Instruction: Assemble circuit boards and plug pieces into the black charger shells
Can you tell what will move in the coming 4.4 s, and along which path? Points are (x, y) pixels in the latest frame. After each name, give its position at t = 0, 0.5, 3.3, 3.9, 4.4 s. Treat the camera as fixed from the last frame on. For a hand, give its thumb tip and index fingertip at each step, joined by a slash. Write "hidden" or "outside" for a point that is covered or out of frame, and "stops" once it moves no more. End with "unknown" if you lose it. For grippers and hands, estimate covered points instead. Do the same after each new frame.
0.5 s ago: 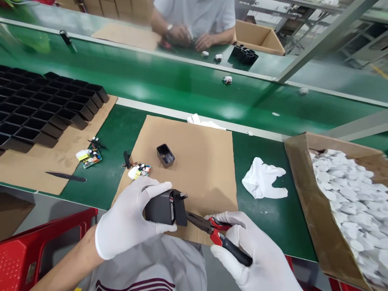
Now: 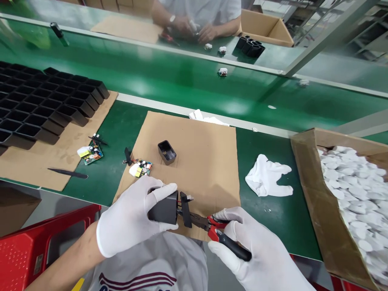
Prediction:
black charger shell: (164, 207) (169, 212) (111, 194) (19, 170) (43, 165)
green circuit board with plug piece: (181, 209) (188, 207) (183, 181) hidden hidden
green circuit board with plug piece: (91, 153) (91, 153) (91, 153) (93, 143) (70, 134)
left hand: (168, 217)/(177, 187) (174, 219)/(180, 192) (132, 203)/(107, 170) (43, 171)/(20, 152) (61, 176)/(42, 144)

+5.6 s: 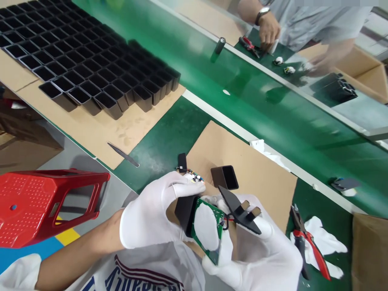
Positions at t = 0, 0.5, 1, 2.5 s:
green circuit board with plug piece: (207, 228) hidden hidden (188, 215)
left hand: (195, 231)/(207, 187) (195, 232)/(207, 187) (196, 235)/(208, 186) (196, 246)/(192, 193)

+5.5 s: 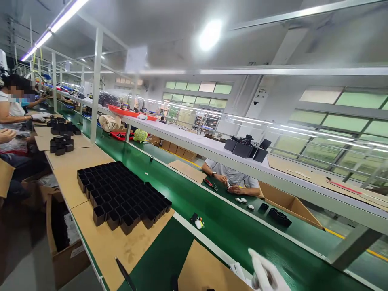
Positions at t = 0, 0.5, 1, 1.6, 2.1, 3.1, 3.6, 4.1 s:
green circuit board with plug piece: (198, 221) (190, 213) (194, 220) (199, 268) stops

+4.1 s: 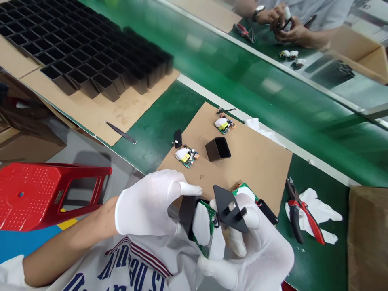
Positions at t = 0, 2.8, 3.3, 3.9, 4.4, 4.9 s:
black charger shell: (189, 215) (190, 197) (191, 180) (199, 188) (206, 191) (212, 183)
green circuit board with plug piece: hidden hidden (189, 157) (195, 161) (201, 164) (224, 164)
left hand: (185, 223)/(199, 193) (197, 206)/(210, 179) (194, 196)/(180, 155) (207, 203)/(188, 169) (224, 210)/(198, 174) (216, 183)/(218, 174)

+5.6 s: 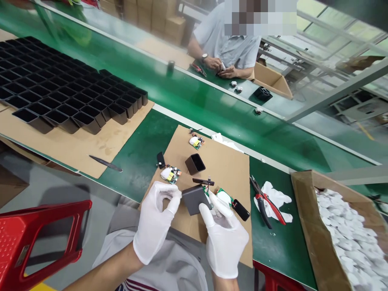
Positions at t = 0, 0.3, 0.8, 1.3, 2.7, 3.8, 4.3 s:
black charger shell: (195, 200) (216, 201) (223, 211) (224, 214) (194, 204) stops
green circuit board with plug piece: (206, 188) (231, 195) (226, 189) (222, 189) (197, 201) (199, 200) (199, 204)
left hand: (179, 192)/(176, 191) (161, 181)/(165, 183) (159, 182)/(164, 183) (162, 185)/(165, 184) (169, 195)/(173, 194) (184, 204)/(186, 194) (185, 205)/(186, 194)
right hand: (204, 203)/(210, 195) (213, 208)/(223, 200) (231, 214)/(211, 199) (225, 209)/(212, 195) (195, 206)/(200, 200) (197, 210)/(198, 202) (197, 210)/(202, 206)

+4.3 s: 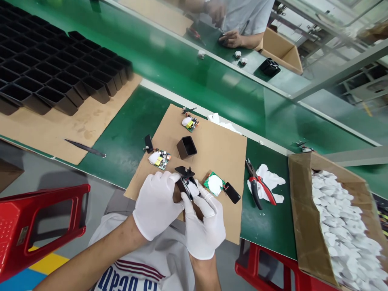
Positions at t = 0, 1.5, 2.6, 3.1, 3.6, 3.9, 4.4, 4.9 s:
black charger shell: (186, 189) (188, 187) (189, 185) (196, 183) (204, 182) (187, 182) (214, 166) (213, 150)
green circuit board with plug piece: (190, 188) (191, 187) (196, 176) (206, 171) (214, 166) (190, 180) (212, 141) hidden
left hand: (176, 189)/(178, 178) (177, 187)/(178, 181) (159, 182)/(158, 179) (162, 181)/(159, 178) (161, 181)/(160, 176) stops
right hand: (188, 194)/(192, 190) (189, 193)/(198, 182) (192, 191)/(193, 183) unknown

